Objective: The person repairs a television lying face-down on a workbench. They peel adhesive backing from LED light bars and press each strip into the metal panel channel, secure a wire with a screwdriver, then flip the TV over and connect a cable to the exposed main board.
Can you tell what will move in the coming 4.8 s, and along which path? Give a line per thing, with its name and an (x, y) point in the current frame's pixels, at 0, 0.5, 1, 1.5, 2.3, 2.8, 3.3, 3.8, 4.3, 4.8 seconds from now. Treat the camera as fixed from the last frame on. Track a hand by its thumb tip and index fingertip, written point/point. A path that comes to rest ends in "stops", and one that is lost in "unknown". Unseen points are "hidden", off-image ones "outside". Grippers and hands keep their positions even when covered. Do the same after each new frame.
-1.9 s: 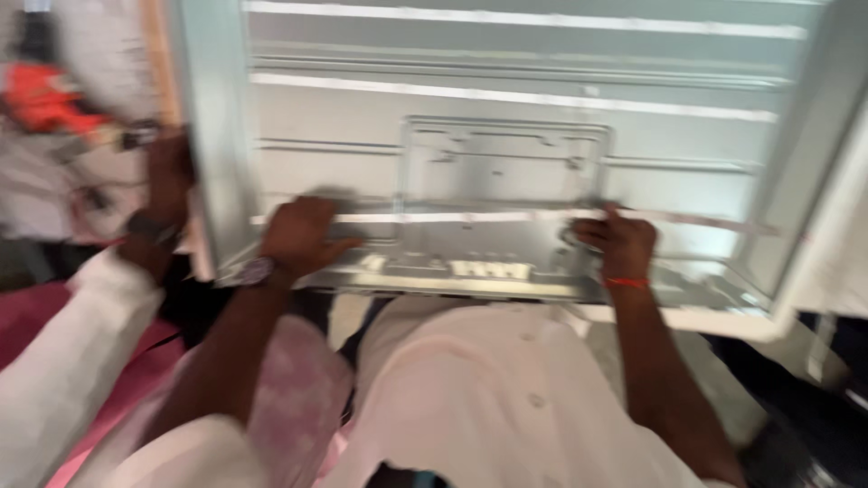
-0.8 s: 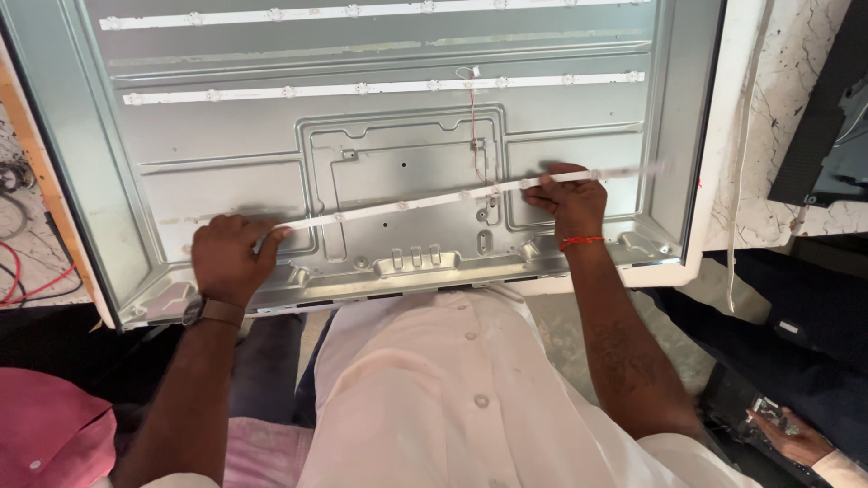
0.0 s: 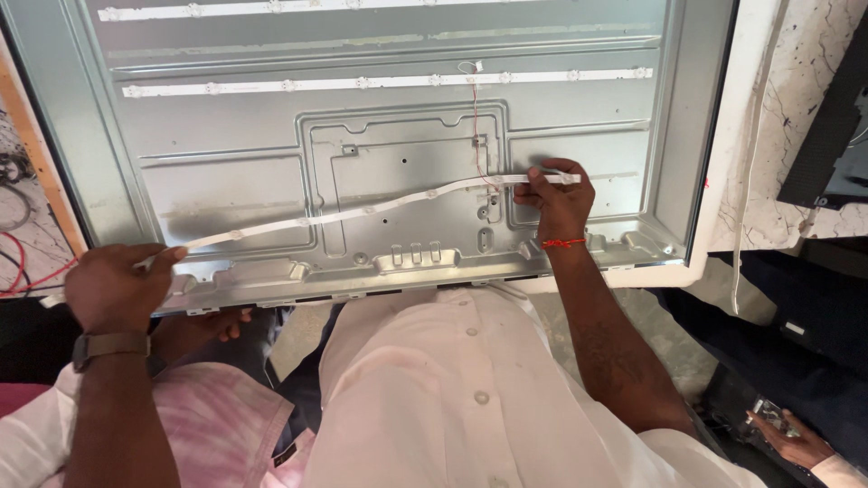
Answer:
white LED strip: (332, 217) (291, 218) (271, 226) (308, 235) (168, 214) outside hidden hidden hidden hidden
white LED strip: (399, 81) (399, 81) (399, 81) (399, 81) (399, 81) (399, 81) (399, 81) (381, 82) (380, 119) (333, 167)
left hand: (183, 252)/(159, 254) (111, 254)/(100, 259) (44, 257)/(48, 260) (312, 210)/(291, 184) (152, 289)/(92, 242) outside outside (262, 254)/(236, 233) (344, 168)/(335, 112) (350, 181)/(361, 163)
right hand: (535, 169)/(543, 163) (514, 163)/(517, 155) (494, 167)/(509, 168) (490, 167)/(505, 169) (505, 164)/(501, 165) (525, 173)/(524, 172) (511, 131)/(514, 101) (516, 84)/(516, 75) (534, 137)/(526, 129) (553, 184)/(552, 160)

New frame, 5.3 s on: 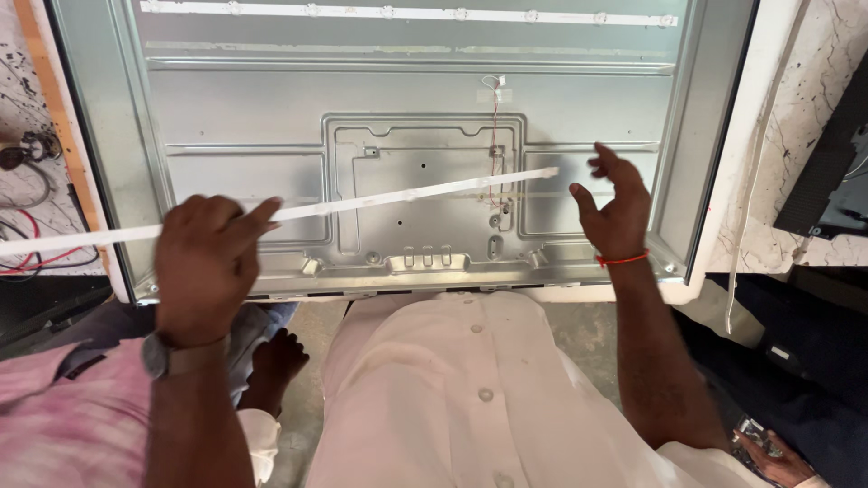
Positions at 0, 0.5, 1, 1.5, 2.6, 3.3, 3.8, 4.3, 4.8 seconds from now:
white LED strip: (278, 216) (152, 278) (228, 245) (266, 212) (416, 199) (426, 196) (422, 198) (420, 197) (431, 193)
left hand: (265, 226)/(278, 207) (136, 290)/(155, 272) (241, 242)/(254, 228) (268, 214)/(283, 199) (412, 201)/(420, 188) (428, 198)/(441, 182) (426, 198)/(435, 186) (420, 198)/(428, 183) (326, 191)/(328, 173)
right hand: (571, 188)/(592, 153) (484, 203)/(497, 199) (504, 209)/(498, 200) (524, 204)/(524, 183) (627, 184)/(623, 170) (642, 188)/(636, 180) (643, 193)/(634, 182) (641, 189)/(633, 182) (633, 186)/(626, 181)

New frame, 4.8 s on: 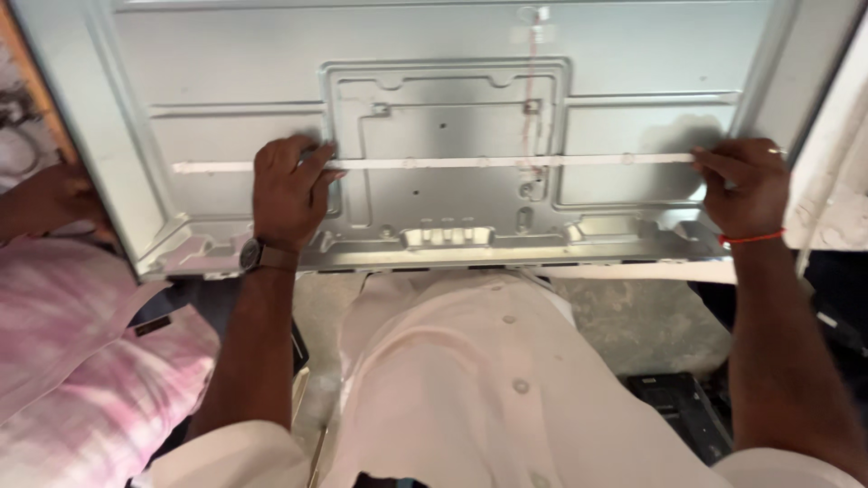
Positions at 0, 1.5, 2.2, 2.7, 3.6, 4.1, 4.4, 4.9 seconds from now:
white LED strip: (454, 163) (417, 161) (360, 155) (350, 153) (356, 154) (366, 152) (388, 153) (393, 163)
left hand: (331, 174)/(332, 152) (224, 174)/(220, 158) (113, 183)/(93, 160) (102, 166)/(103, 156) (113, 164)/(114, 158) (133, 157)/(120, 160) (148, 160)/(134, 166) (182, 186)/(169, 171)
right hand: (703, 164)/(695, 158) (661, 168)/(655, 152) (297, 175)/(277, 155) (312, 159)/(284, 156) (317, 159)/(286, 156) (329, 167)/(288, 156) (348, 183)/(306, 153) (373, 211)/(356, 162)

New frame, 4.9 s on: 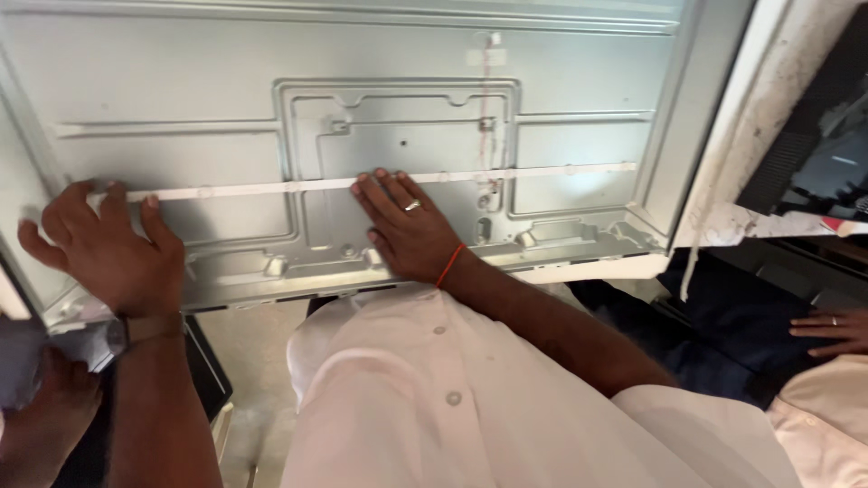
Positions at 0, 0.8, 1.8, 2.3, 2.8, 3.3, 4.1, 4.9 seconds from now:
white LED strip: (377, 182) (434, 184) stops
left hand: (152, 216)/(135, 200) (455, 227)/(451, 187) (484, 230)/(471, 188) (481, 234)/(472, 190) (476, 236)/(465, 193) (498, 241)/(492, 193) (497, 232)/(487, 195) (494, 182)/(487, 189)
right hand: (373, 233)/(357, 185) (571, 223)/(596, 178) (674, 178)/(679, 176) (673, 181)/(676, 184) (642, 212)/(653, 179) (579, 222)/(581, 185) (536, 216)/(537, 200) (503, 190)/(506, 182)

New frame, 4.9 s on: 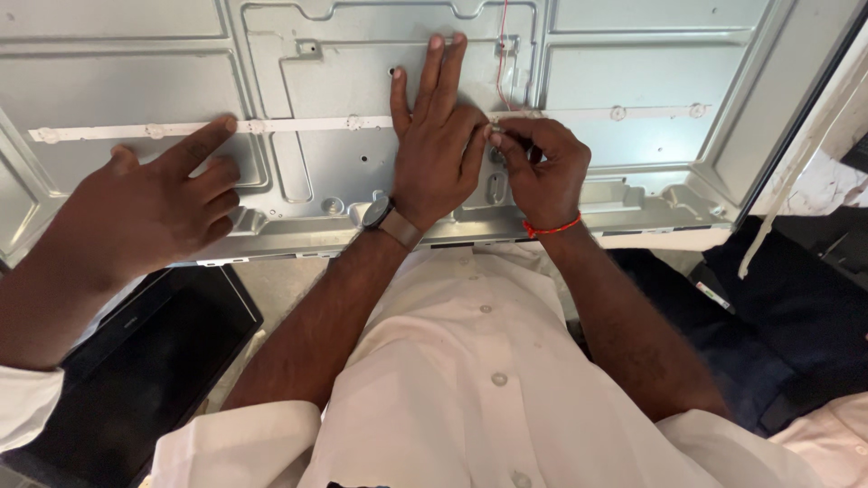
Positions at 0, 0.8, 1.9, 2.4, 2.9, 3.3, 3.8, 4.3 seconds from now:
left hand: (482, 125)/(473, 134) (481, 116)/(473, 129) (471, 134)/(508, 123) (488, 124)/(501, 119) (484, 127)/(498, 119) (493, 126)/(503, 113) (406, 145)/(412, 91) (218, 22)/outside
right hand: (497, 135)/(500, 125) (493, 134)/(504, 121) (520, 134)/(525, 137) (539, 128)/(532, 114) (536, 128)/(526, 106) (536, 130)/(527, 111) outside outside

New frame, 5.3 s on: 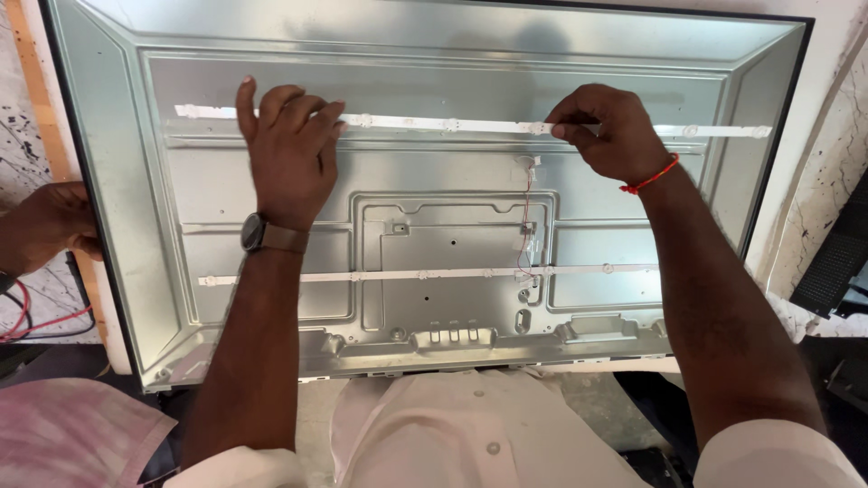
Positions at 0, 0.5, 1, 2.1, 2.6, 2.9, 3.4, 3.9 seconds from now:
white LED strip: (475, 126) (265, 226) (497, 265) (456, 118) (445, 114) (443, 120) (434, 128) (436, 124)
left hand: (342, 123)/(341, 104) (338, 278)/(301, 232) (383, 402)/(398, 374) (239, 123)/(237, 97) (182, 117)/(204, 102) (179, 131)/(203, 108) (161, 141)/(189, 117) (160, 132)/(192, 116)
right hand: (557, 129)/(555, 123) (458, 265)/(446, 251) (433, 440)/(433, 351) (597, 116)/(594, 118) (574, 102)/(570, 107) (573, 118)/(578, 111) (608, 122)/(602, 133) (597, 116)/(600, 133)

